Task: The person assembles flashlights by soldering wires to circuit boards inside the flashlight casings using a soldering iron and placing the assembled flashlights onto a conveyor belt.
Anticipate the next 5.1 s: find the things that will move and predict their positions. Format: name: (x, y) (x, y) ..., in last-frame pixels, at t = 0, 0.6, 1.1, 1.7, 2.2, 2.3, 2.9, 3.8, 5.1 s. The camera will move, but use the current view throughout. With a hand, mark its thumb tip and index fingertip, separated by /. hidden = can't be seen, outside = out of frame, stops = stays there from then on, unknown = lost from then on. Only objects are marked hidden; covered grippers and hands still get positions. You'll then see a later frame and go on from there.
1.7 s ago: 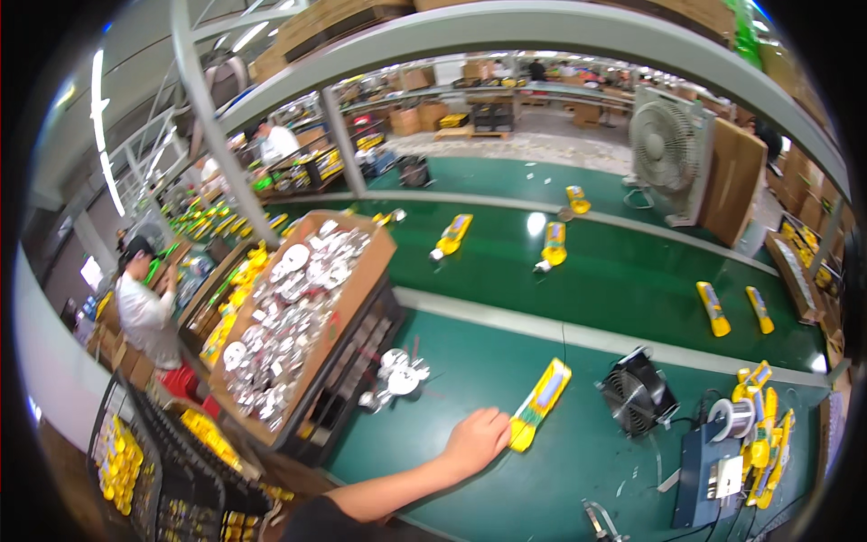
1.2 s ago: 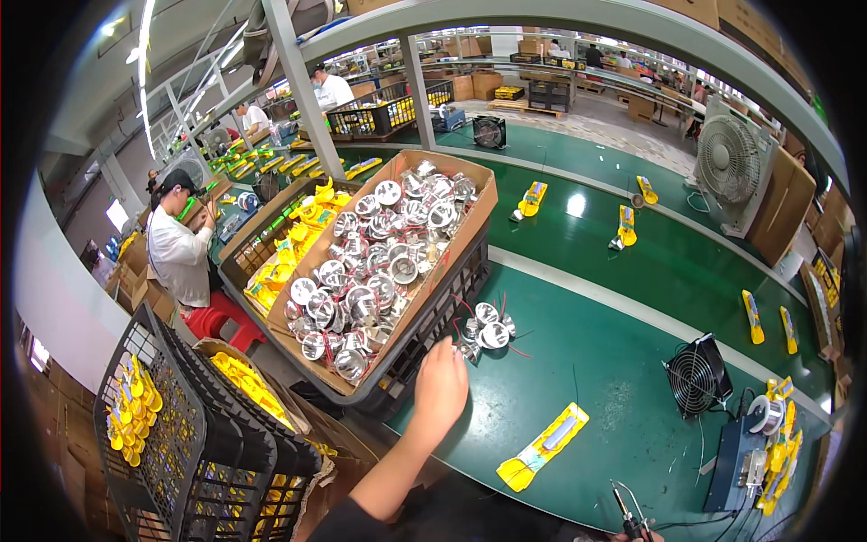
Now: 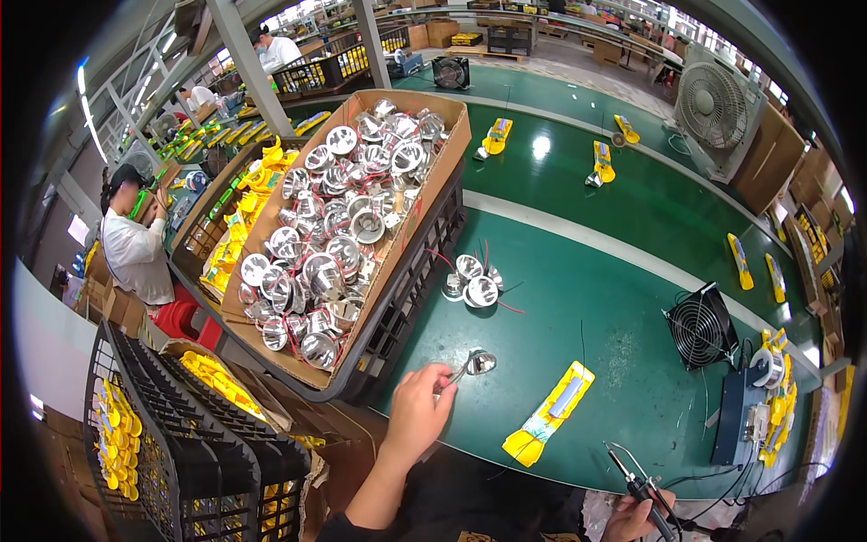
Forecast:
soldering iron: (642, 493) (623, 503) (599, 482) (595, 477) (597, 479) (597, 479) (605, 488) (621, 497) (591, 483)
left hand: (452, 387)/(449, 373) (499, 449)/(503, 444) (521, 442)/(518, 437) (518, 445)/(517, 441) unknown
right hand: (644, 500)/(648, 489) (628, 509)/(637, 500) (593, 483)/(594, 485) (594, 481)/(590, 486) (591, 487)/(604, 476) (590, 488)/(606, 478) (601, 499)/(616, 492) (630, 506)/(633, 497) (586, 492)/(602, 477)

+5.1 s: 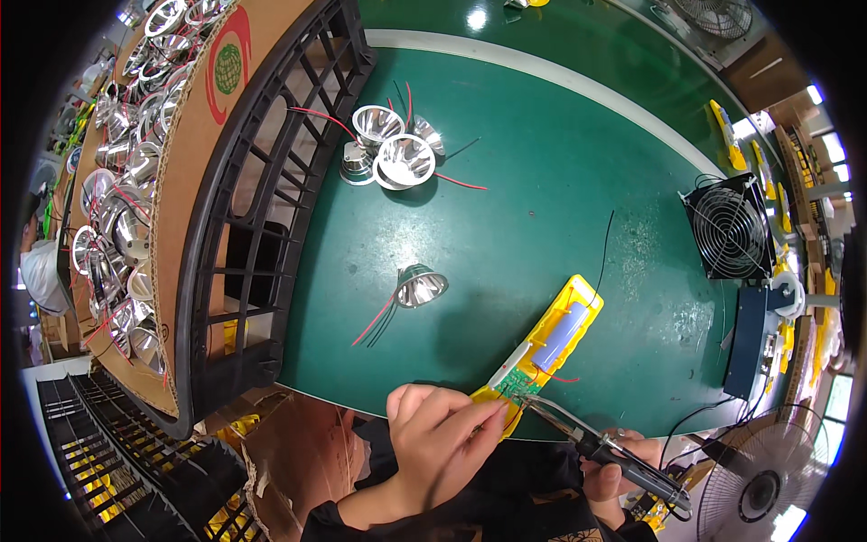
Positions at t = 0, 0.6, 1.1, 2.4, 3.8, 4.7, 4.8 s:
yellow flashlight casing: (542, 355) (542, 356) (541, 354) (522, 376) (524, 359) stops
soldering iron: (610, 454) (608, 456) (607, 455) (717, 464) (659, 358) (651, 363) (651, 362)
left hand: (490, 410)/(491, 407) (492, 411)/(494, 409) (492, 409)/(492, 410) (537, 341)/(562, 346) (522, 393)/(517, 391) stops
right hand: (606, 472)/(621, 440) (608, 474)/(614, 446) (603, 476)/(620, 447) (725, 484)/(728, 466) (665, 363)/(663, 343) (656, 369)/(658, 346) (656, 369)/(658, 346)

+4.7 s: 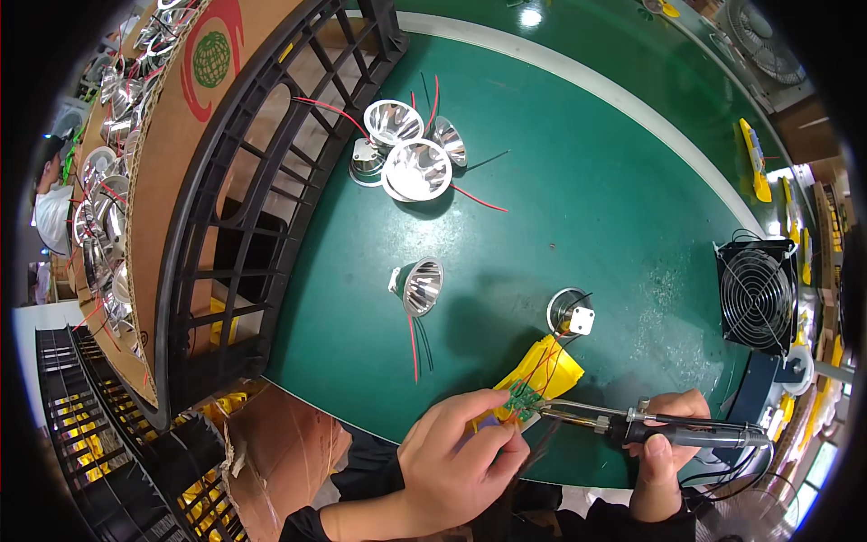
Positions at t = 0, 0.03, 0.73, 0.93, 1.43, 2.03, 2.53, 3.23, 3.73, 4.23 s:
yellow flashlight casing: (520, 400) (520, 400) (516, 402) (520, 392) (525, 394) (499, 394) (507, 395) (498, 395) stops
soldering iron: (645, 428) (645, 428) (672, 434) (680, 433) (690, 428) (692, 430) (697, 442) (659, 443) (651, 440) (648, 440)
left hand: (505, 434)/(507, 430) (505, 433)/(507, 429) (506, 428)/(506, 427) (508, 421)/(506, 419) (520, 422)/(517, 418) (451, 469)/(478, 461) (507, 436)/(509, 426) (501, 425)/(500, 427) (507, 427)/(503, 429) (510, 422)/(502, 424)
right hand: (647, 437)/(656, 411) (648, 438)/(656, 411) (688, 449)/(692, 419) (699, 448)/(698, 419) (702, 429)/(706, 412) (706, 425)/(708, 417) (710, 444)/(715, 426) (659, 446)/(664, 430) (653, 446)/(657, 426) (649, 444)/(655, 425)

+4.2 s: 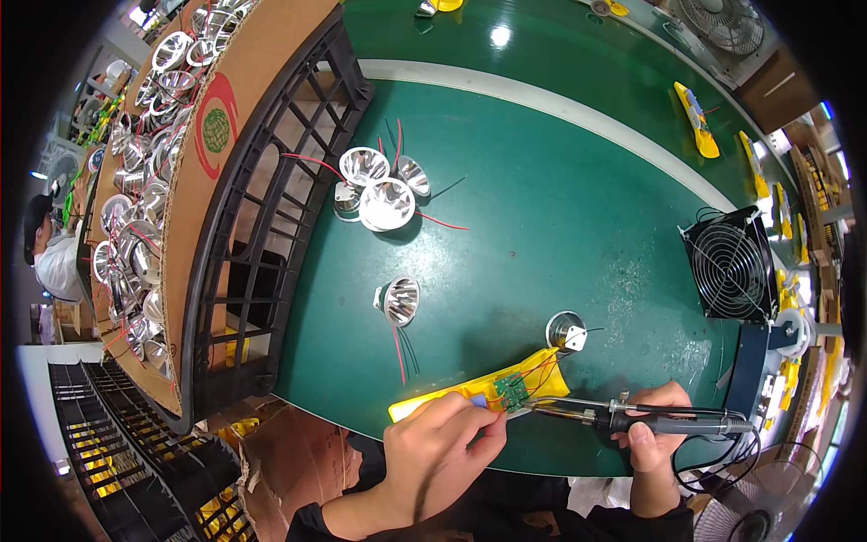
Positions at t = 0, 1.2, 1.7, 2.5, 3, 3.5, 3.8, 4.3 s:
yellow flashlight casing: (481, 393) (482, 388) (487, 330) (529, 23) stops
yellow flashlight casing: (696, 119) (696, 119) (696, 119) (696, 119) (634, 194) (490, 391) stops
soldering iron: (631, 420) (664, 433) (669, 436) (667, 438) (666, 439) (653, 480) (654, 474) (652, 450)
silver reflector with wires: (566, 332) (566, 332) (578, 296) (545, 6) stops
left hand: (494, 416)/(486, 417) (488, 422)/(485, 417) (487, 386)/(479, 341) (661, 92)/(636, 89) (585, 227)/(572, 229) (415, 302)/(395, 286) (410, 243)/(400, 226) (393, 319)/(388, 316)
right hand: (633, 424)/(637, 406) (675, 441)/(674, 420) (676, 441)/(676, 425) (640, 434)/(638, 430) (670, 439)/(666, 434) (657, 486)/(669, 473) (657, 481)/(669, 465) (659, 458)/(667, 450)

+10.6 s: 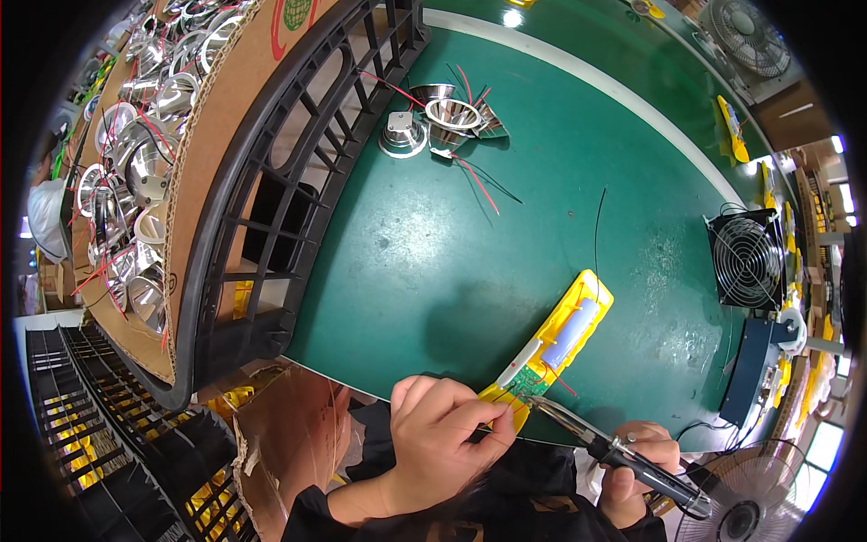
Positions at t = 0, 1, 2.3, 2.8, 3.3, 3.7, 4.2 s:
yellow flashlight casing: (549, 350) (583, 369) (544, 350) (549, 341) stops
soldering iron: (619, 455) (724, 474) (699, 367) (680, 338) (672, 343) stops
left hand: (494, 410)/(495, 412) (547, 362)/(583, 338) (548, 380)/(549, 374) (553, 370)/(556, 363) stops
right hand: (609, 473)/(632, 442) (728, 500)/(724, 474) (702, 373)/(703, 361) (682, 345)/(681, 327) (678, 348)/(681, 328) (677, 348)/(676, 335) (676, 349)/(676, 336)

